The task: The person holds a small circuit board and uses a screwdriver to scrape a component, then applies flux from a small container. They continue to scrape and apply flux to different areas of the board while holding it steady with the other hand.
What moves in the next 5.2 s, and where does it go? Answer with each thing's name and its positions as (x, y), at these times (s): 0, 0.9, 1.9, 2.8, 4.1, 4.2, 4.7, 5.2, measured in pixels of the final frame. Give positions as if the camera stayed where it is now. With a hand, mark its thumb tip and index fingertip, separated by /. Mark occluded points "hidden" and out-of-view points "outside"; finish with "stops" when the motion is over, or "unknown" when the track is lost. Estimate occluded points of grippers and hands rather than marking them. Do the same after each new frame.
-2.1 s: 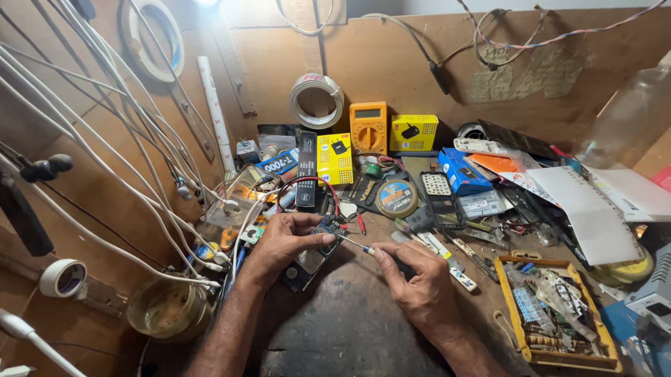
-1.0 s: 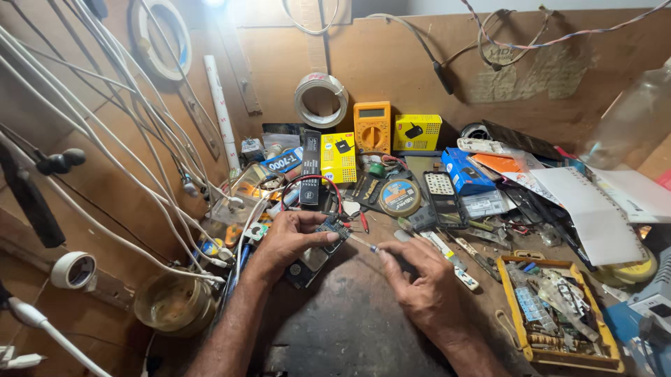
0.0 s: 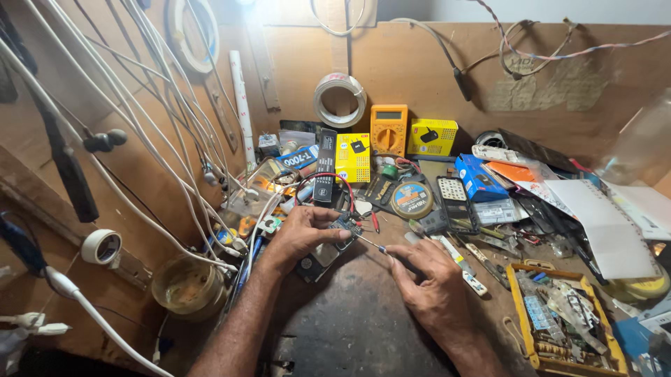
small phone circuit board: (327, 249) (328, 247) (332, 250) (345, 262) stops
dark-handled screwdriver: (393, 256) (400, 252) (427, 255) hidden (450, 246) stops
purple soldering iron: hidden hidden hidden outside (566, 280) (547, 269) (424, 208) (468, 224)
left hand: (348, 238)/(349, 225) (349, 236)/(348, 224) (351, 237)/(352, 224) (435, 264)/(433, 234) (557, 289)/(561, 289) (528, 261)/(540, 277) (427, 206)/(435, 216) (404, 259)/(402, 232)
right hand: (392, 261)/(389, 247) (401, 251)/(401, 242) (413, 246)/(413, 242) (511, 265)/(535, 256) unknown

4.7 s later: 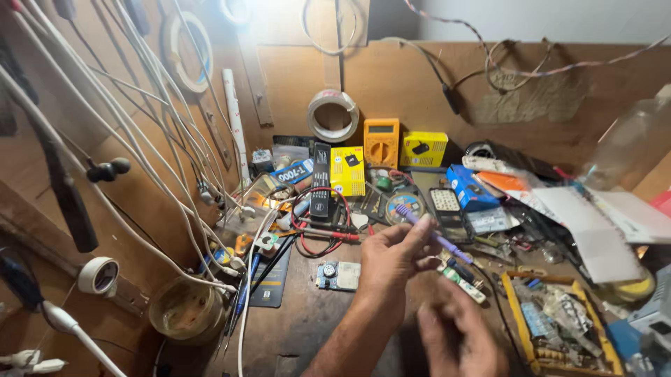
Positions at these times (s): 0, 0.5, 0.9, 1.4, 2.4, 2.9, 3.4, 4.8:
small phone circuit board: (349, 276) (349, 276) (352, 260) stops
purple soldering iron: (425, 227) (466, 240) (438, 260) (433, 277) (420, 282) stops
left hand: (425, 224)/(434, 233) (406, 277)/(402, 250) (362, 274)/(354, 242) (356, 274)/(350, 243) stops
right hand: (430, 312)/(445, 283) (484, 253)/(470, 241) (444, 258)/(439, 251) (421, 273)/(417, 271) (402, 283)/(400, 275) stops

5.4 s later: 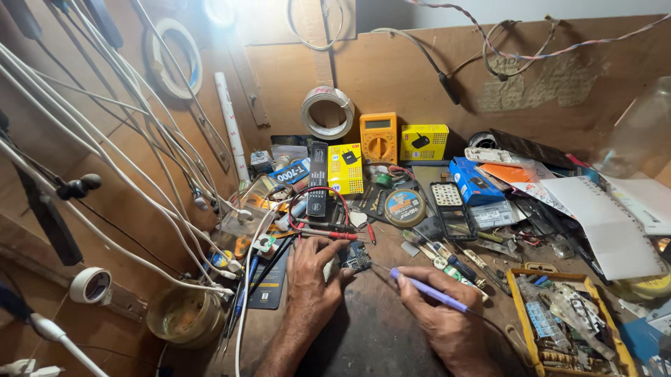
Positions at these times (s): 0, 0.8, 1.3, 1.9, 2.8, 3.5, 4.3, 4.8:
small phone circuit board: (347, 260) (346, 259) (346, 259) (346, 259) (347, 259) (347, 258) (345, 259) (335, 242)
purple soldering iron: (418, 285) (414, 286) (411, 287) (415, 286) (415, 286) (430, 277) (447, 243) (421, 250)
left hand: (351, 274)/(346, 243) (350, 273)/(346, 241) (350, 273)/(347, 241) (349, 273)/(348, 241) (351, 273)/(347, 241) (352, 272)/(346, 242) (353, 279)/(327, 236) (341, 261)/(324, 226)
right hand: (401, 285)/(398, 273) (394, 284)/(396, 271) (393, 287)/(394, 273) (397, 285)/(397, 273) (397, 284)/(397, 272) (414, 274)/(411, 260) (427, 234)/(426, 225) (400, 241)/(399, 237)

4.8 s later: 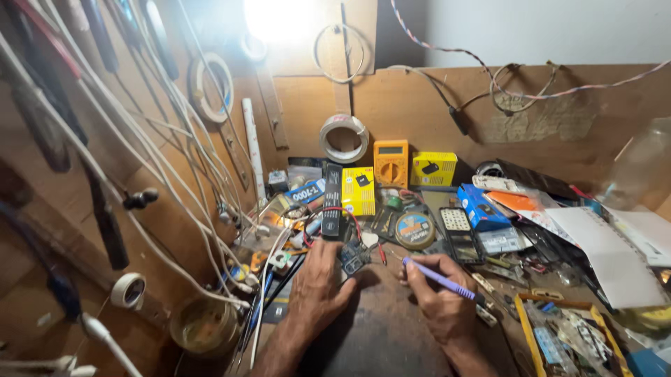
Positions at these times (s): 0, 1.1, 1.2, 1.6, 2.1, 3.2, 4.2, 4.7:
purple soldering iron: (430, 273) (410, 283) stops
right hand: (410, 264)/(409, 260) (390, 278)/(392, 264) (389, 279)/(391, 265) stops

